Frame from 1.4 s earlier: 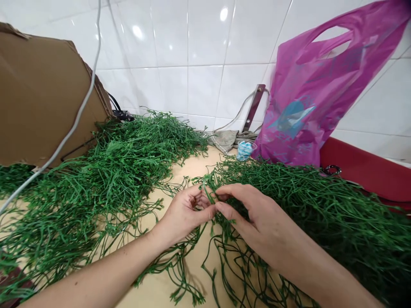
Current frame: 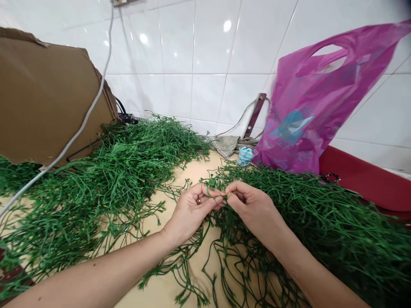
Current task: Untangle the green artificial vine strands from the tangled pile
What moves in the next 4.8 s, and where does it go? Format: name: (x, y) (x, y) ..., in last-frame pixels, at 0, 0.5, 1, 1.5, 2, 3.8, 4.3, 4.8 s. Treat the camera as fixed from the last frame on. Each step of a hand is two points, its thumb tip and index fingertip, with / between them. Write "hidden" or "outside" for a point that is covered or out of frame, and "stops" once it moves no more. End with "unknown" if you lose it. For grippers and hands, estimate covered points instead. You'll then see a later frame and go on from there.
left hand: (229, 199)/(216, 200) (227, 198)/(217, 198) (224, 199)/(215, 206) (223, 204)/(217, 214) (228, 202)/(227, 206) (220, 197)/(220, 195) (214, 191)/(214, 190) (213, 190)/(214, 188)
right hand: (228, 198)/(228, 203) (229, 196)/(223, 202) (226, 203)/(221, 213) (229, 205)/(234, 216) (234, 190)/(231, 200) unknown

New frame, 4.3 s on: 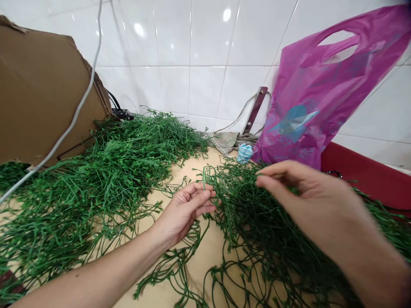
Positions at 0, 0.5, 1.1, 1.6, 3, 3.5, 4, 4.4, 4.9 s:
green artificial vine strands: (212, 212) (212, 211) (209, 208) (211, 210) (206, 214) (213, 209) (208, 206) (211, 202) (210, 208)
left hand: (213, 193)/(212, 191) (211, 191)/(212, 188) (206, 186)/(206, 186) (214, 193)/(208, 194) (206, 186)/(212, 192) (216, 198)/(213, 177) (199, 186)/(196, 187) (200, 195)/(200, 177) (202, 188)/(217, 179)
right hand: (262, 179)/(260, 180) (271, 196)/(260, 183) (234, 193)/(232, 196) (233, 188)/(229, 184) (228, 201)/(215, 200) (228, 191)/(230, 191) (232, 188)/(236, 195) (234, 187)/(240, 192) (225, 196)/(226, 198)

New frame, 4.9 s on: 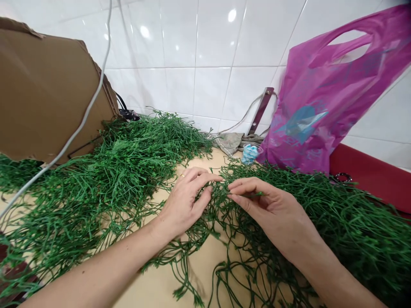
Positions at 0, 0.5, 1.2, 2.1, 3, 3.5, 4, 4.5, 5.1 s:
green artificial vine strands: (216, 207) (219, 211) (217, 217) (217, 214) (215, 232) (210, 213) (213, 216) (220, 219) (239, 213)
left hand: (207, 187)/(223, 179) (214, 192)/(222, 186) (212, 192)/(213, 194) (201, 189)/(210, 179) (216, 206)/(229, 217) (212, 188)/(207, 177) (218, 195)/(216, 185) (219, 197)/(220, 191) (199, 175)/(191, 154)
right hand: (231, 195)/(232, 198) (233, 192)/(233, 194) (233, 189)/(226, 195) (232, 190)/(233, 197) (240, 200)/(250, 204) (239, 188)/(239, 197) (289, 184)/(277, 179) (240, 194)/(233, 192) (271, 177)/(264, 173)

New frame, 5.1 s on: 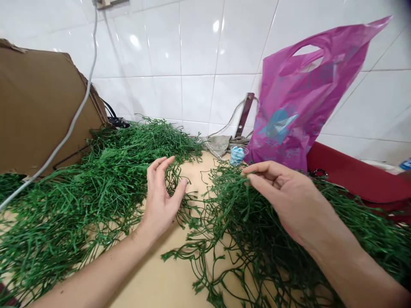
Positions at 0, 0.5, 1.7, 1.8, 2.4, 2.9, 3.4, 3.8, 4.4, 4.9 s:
green artificial vine strands: (222, 214) (213, 225) (199, 222) (200, 224) (201, 228) (198, 218) (199, 221) (198, 214) (200, 225) (196, 228)
small green vine sprig: (177, 187) (166, 191) stops
left hand: (184, 179)/(177, 159) (215, 207)/(216, 197) (199, 193)/(200, 197) (204, 197)/(204, 198) (198, 210)/(198, 215) (193, 183)/(194, 182) (188, 182)/(192, 179) (188, 183)/(191, 180) (203, 196)/(208, 189) (203, 199)/(212, 199)
right hand: (248, 177)/(244, 173) (217, 198)/(210, 198) (248, 189)/(236, 190) (236, 187)/(228, 185) (225, 205)/(218, 216) (250, 184)/(242, 179) (220, 201)/(213, 206) (235, 186)/(227, 187) (214, 204)/(209, 209) (210, 207)/(202, 211)

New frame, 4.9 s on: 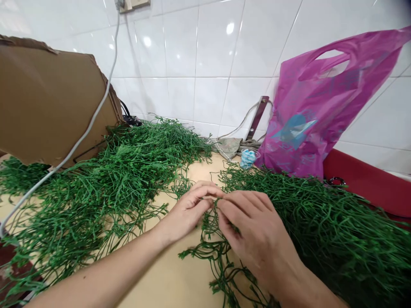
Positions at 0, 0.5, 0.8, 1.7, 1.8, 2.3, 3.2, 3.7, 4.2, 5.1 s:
green artificial vine strands: (211, 226) (209, 242) (210, 245) (215, 235) (215, 236) (211, 250) (204, 225) (208, 219) stops
left hand: (217, 198)/(226, 199) (227, 210)/(221, 223) (228, 221)/(219, 235) (223, 206)/(215, 220) (223, 207)/(214, 221) (220, 223)/(206, 227) (181, 167)/(181, 180) (193, 180)/(201, 177) (217, 194)/(213, 199) (216, 197)/(217, 202)
right hand: (224, 206)/(216, 210) (232, 211)/(227, 226) (239, 221)/(232, 236) (228, 206)/(219, 211) (228, 208)/(219, 213) (239, 220)/(232, 230) (228, 206)/(222, 204) (228, 195)/(226, 206) (236, 190)/(231, 200) (233, 199)/(233, 205)

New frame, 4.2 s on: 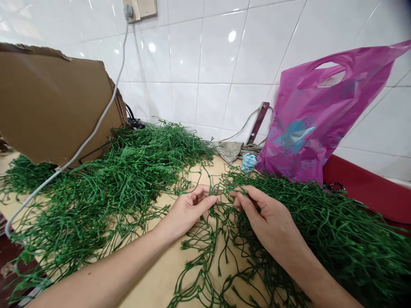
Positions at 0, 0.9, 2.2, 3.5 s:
left hand: (220, 196)/(216, 202) (219, 199)/(220, 204) (232, 201)/(220, 210) (226, 198)/(219, 206)
right hand: (238, 193)/(233, 203) (235, 202)/(235, 208) (240, 194)/(237, 199) (265, 183)/(270, 196)

